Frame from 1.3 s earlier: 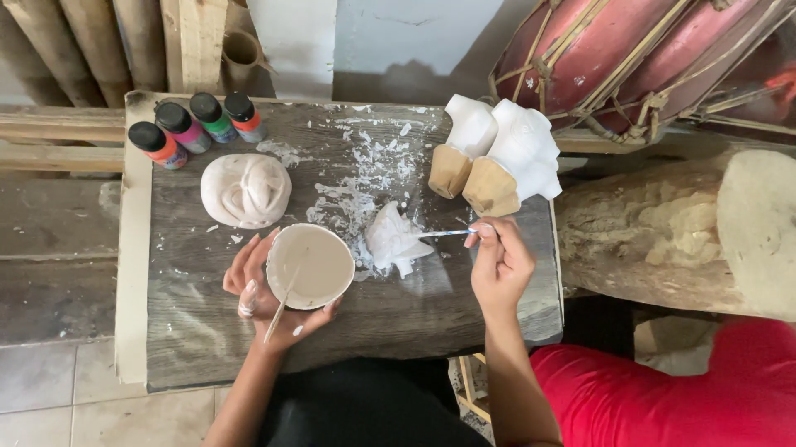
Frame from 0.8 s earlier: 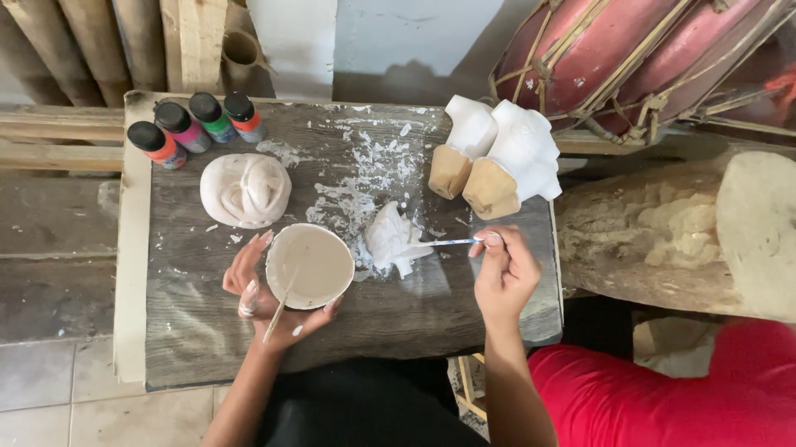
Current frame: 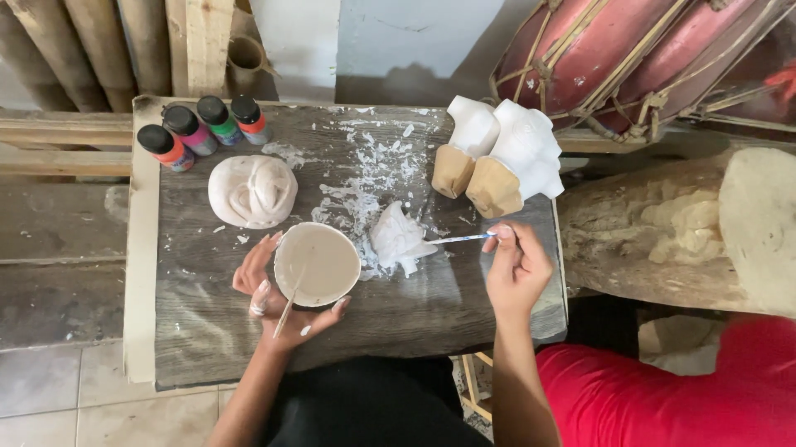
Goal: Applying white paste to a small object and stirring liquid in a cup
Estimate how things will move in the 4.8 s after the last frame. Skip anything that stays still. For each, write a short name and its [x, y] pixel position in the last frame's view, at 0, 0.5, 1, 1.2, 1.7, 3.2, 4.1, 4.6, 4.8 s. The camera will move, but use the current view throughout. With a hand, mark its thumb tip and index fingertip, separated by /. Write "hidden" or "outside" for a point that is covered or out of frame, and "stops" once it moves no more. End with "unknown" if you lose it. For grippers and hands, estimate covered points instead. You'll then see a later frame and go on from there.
thin blue and white paintbrush: [463, 238] [446, 254] [419, 273] [338, 273] stops
small white paste-coated figurine: [399, 238] [399, 238] [399, 238] [399, 238] [399, 238] [397, 204] [396, 174] [418, 217] [424, 238]
left hand: [349, 298]/[267, 289] [347, 305]/[270, 293] [345, 311]/[266, 300] [340, 316]/[255, 308] [328, 329]/[239, 327] [327, 330]/[242, 321] [321, 327]/[232, 325] stops
right hand: [505, 227]/[487, 235] [485, 246]/[468, 257] [480, 283]/[455, 279] [423, 286]/[413, 252] [413, 286]/[425, 278] [407, 215]/[425, 207] [401, 159]/[422, 164] [421, 198]/[440, 197] [426, 215]/[447, 214]

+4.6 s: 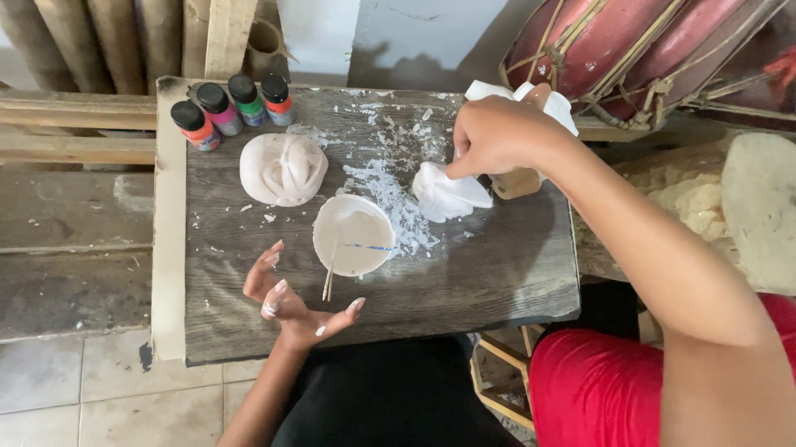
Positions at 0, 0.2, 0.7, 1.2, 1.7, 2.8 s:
small white paste-coated figurine: [446, 194] [449, 216] [444, 231] [433, 219] [426, 214] [400, 205]
right hand: [455, 172]/[472, 172] [458, 189]/[477, 189] [449, 209]/[462, 199] [426, 185]/[447, 176] [408, 181]/[430, 172] [392, 165]/[421, 165]

